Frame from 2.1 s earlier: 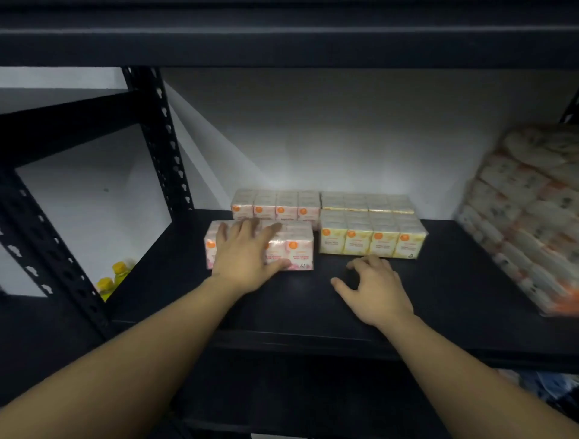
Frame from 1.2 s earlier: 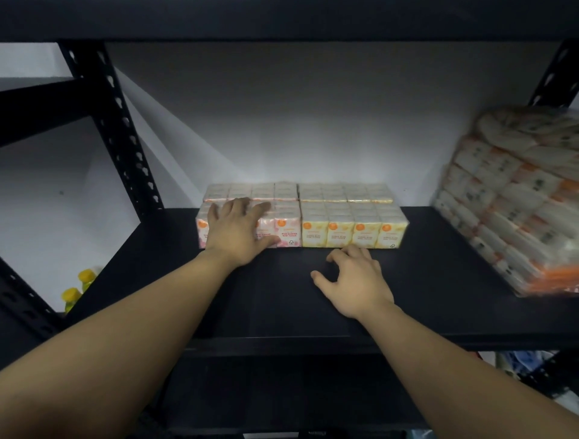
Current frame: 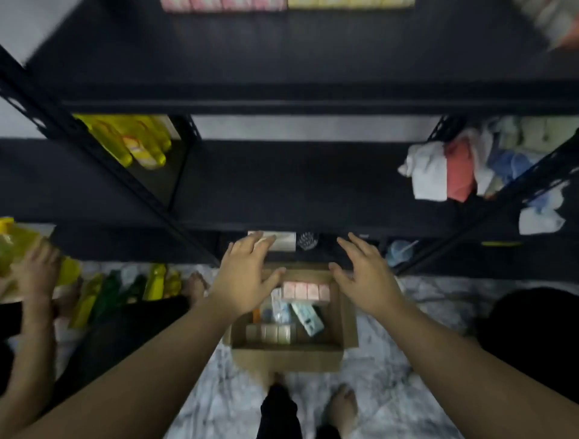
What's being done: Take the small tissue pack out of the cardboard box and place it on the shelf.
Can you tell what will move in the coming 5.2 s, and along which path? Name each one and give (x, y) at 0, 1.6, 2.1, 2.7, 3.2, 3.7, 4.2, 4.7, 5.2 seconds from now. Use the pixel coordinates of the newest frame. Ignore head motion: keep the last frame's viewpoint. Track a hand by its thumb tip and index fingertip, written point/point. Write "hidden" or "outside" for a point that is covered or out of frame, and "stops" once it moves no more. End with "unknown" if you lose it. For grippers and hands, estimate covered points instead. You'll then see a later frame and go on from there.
pink tissue pack: (306, 291) (296, 290) (318, 280) (380, 257) outside outside outside outside outside
yellow tissue pack: (269, 333) (280, 326) (281, 313) (286, 276) outside (162, 8) (173, 12) (168, 15) (168, 15)
left hand: (283, 267)/(272, 238) (281, 337)/(283, 317) (280, 332)/(280, 297) (288, 306)/(273, 253) (184, 59)/outside (210, 54)/outside (230, 43)/outside (305, 27)/outside (298, 34)/(291, 27)
right hand: (333, 264)/(341, 239) (299, 307)/(310, 290) (325, 306)/(341, 279) (377, 293)/(403, 237) (407, 99)/outside (341, 64)/outside (340, 49)/outside (344, 43)/outside (301, 19)/outside

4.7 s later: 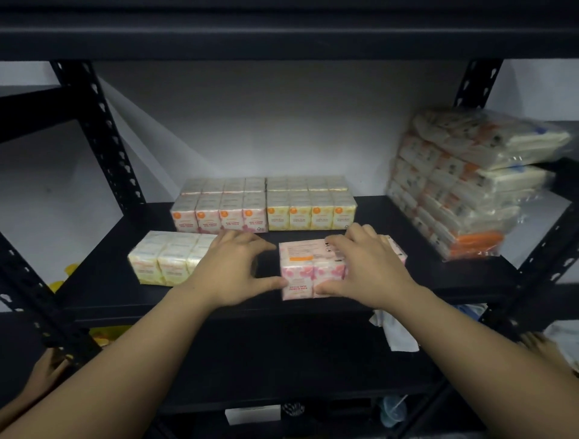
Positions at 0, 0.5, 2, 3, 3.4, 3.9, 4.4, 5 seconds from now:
pink tissue pack: (341, 266) (336, 265) (362, 251) (349, 267) (350, 267) (354, 278) (354, 281) (331, 259)
left hand: (287, 278)/(277, 245) (282, 277)/(275, 265) (337, 258)/(331, 236) (342, 243)/(344, 233) (354, 236)/(359, 221) (329, 264)/(322, 237) (332, 267)/(331, 233) (296, 258)/(291, 223)
right hand: (314, 285)/(324, 236) (283, 269)/(284, 230) (397, 272)/(408, 226) (367, 253)/(385, 233) (344, 285)/(385, 236) (393, 277)/(405, 251) (373, 308)/(380, 271) (354, 277)/(351, 232)

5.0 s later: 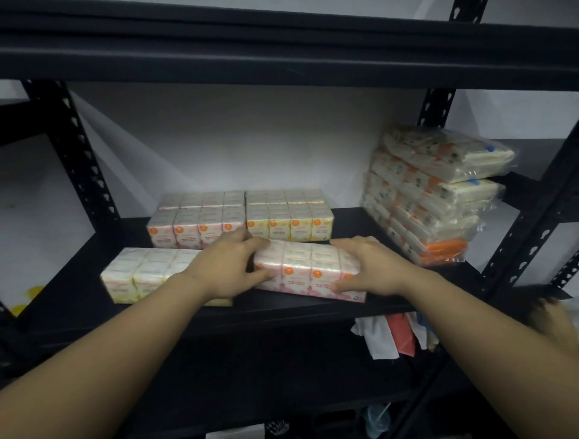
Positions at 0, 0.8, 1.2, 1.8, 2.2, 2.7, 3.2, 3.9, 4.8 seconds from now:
pink tissue pack: (309, 270) (219, 251) (189, 247) stops
yellow tissue pack: (166, 275) (137, 292) (137, 292) (155, 289) (213, 280) (227, 282) (297, 288) (318, 289) (310, 271)
left hand: (276, 270)/(270, 236) (191, 281)/(186, 261) (192, 280)/(186, 262) (213, 278)/(204, 257) (265, 260)/(248, 245) (216, 270)/(209, 255) (298, 282)/(307, 260) (297, 275)/(304, 249) (298, 280)/(290, 250)
right hand: (332, 287)/(328, 243) (225, 261)/(229, 226) (195, 256)/(199, 224) (242, 243)/(246, 221) (297, 253)/(298, 254) (269, 280)/(270, 254) (316, 267)/(321, 252) (346, 285)/(357, 258) (337, 282)/(334, 243)

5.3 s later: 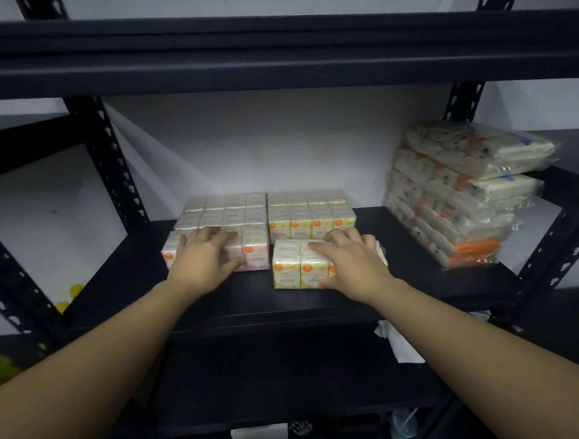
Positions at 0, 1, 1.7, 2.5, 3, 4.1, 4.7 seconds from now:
yellow tissue pack: (329, 263) (319, 237) stops
blue tissue pack: hidden hidden outside outside outside outside (239, 347)
blue tissue pack: hidden hidden outside outside outside outside (339, 350)
left hand: (242, 257)/(236, 232) (241, 285)/(240, 249) (260, 432)/(251, 387) outside outside outside (249, 375)/(224, 315)
right hand: (316, 277)/(309, 237) (283, 281)/(287, 250) (302, 419)/(311, 387) outside outside outside/(353, 437) (338, 367)/(359, 301)

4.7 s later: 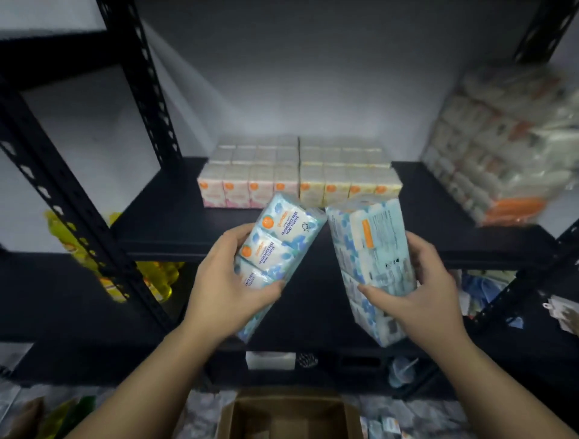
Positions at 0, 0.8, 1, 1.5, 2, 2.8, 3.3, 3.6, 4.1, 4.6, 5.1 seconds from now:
blue tissue pack: (274, 260) (231, 212) (234, 210) (234, 203) (236, 206) (236, 206) (239, 205) (240, 207) stops
blue tissue pack: (373, 267) (359, 201) (356, 202) (346, 200) (373, 218) (387, 193) (366, 211) (362, 211) (358, 210) stops
left hand: (279, 289)/(260, 233) (243, 235)/(255, 190) (246, 233)/(256, 193) (258, 221)/(257, 188) (357, 213)/(354, 178) (345, 199)/(323, 168) (295, 214)/(284, 181) (282, 216)/(278, 185) (285, 216)/(280, 182) (239, 193)/(203, 165) (247, 198)/(227, 153)
right hand: (362, 293)/(390, 237) (359, 233)/(369, 177) (357, 236)/(367, 180) (344, 241)/(358, 183) (368, 253)/(379, 198) (406, 211)/(443, 170) (384, 228)/(401, 194) (383, 223)/(395, 193) (377, 222)/(392, 190) (320, 218)/(339, 170) (308, 222)/(321, 168)

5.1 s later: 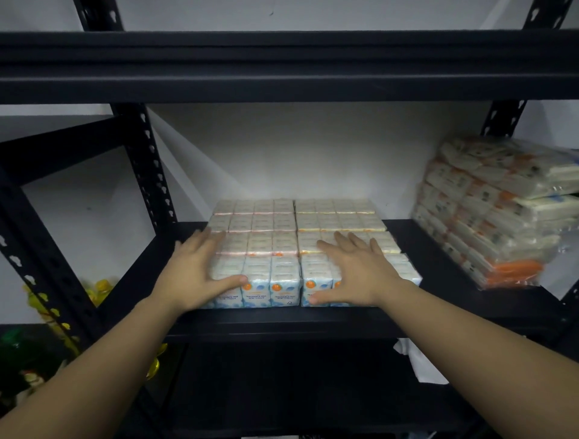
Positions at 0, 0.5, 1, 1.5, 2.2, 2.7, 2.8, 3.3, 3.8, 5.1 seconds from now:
pink tissue pack: (252, 222) (252, 222) (252, 222) (252, 222) (252, 222) (252, 222) (252, 222) (252, 223) (260, 224) (281, 225)
pink tissue pack: (248, 243) (248, 243) (248, 243) (251, 241) (281, 241) stops
yellow tissue pack: (348, 241) (348, 241) (348, 241) (347, 239) (378, 239) stops
blue tissue pack: (242, 281) (243, 274) (242, 276) (245, 277) (284, 277) stops
blue tissue pack: (360, 280) (358, 274) (358, 275) (359, 275) (395, 274) stops
pink tissue pack: (255, 206) (255, 206) (255, 206) (255, 206) (255, 206) (255, 206) (255, 206) (254, 205) (257, 206) (278, 207)
yellow tissue pack: (340, 222) (340, 222) (340, 222) (340, 222) (340, 222) (340, 222) (340, 222) (340, 222) (343, 222) (365, 224)
yellow tissue pack: (336, 206) (336, 206) (336, 206) (336, 206) (336, 206) (336, 206) (336, 206) (336, 206) (334, 205) (354, 205)
left hand: (247, 277)/(225, 227) (283, 283)/(272, 232) (281, 290)/(269, 235) (242, 269)/(229, 235) (283, 268)/(257, 237) (254, 240)/(241, 226) (253, 234)/(248, 221) (247, 213)/(242, 219) (248, 217)/(246, 215) (272, 220)/(256, 214)
right hand: (311, 298)/(319, 238) (312, 290)/(318, 236) (309, 293)/(318, 237) (275, 284)/(283, 239) (318, 280)/(324, 237) (314, 284)/(325, 238) (306, 287)/(321, 236) (300, 284)/(317, 234) stops

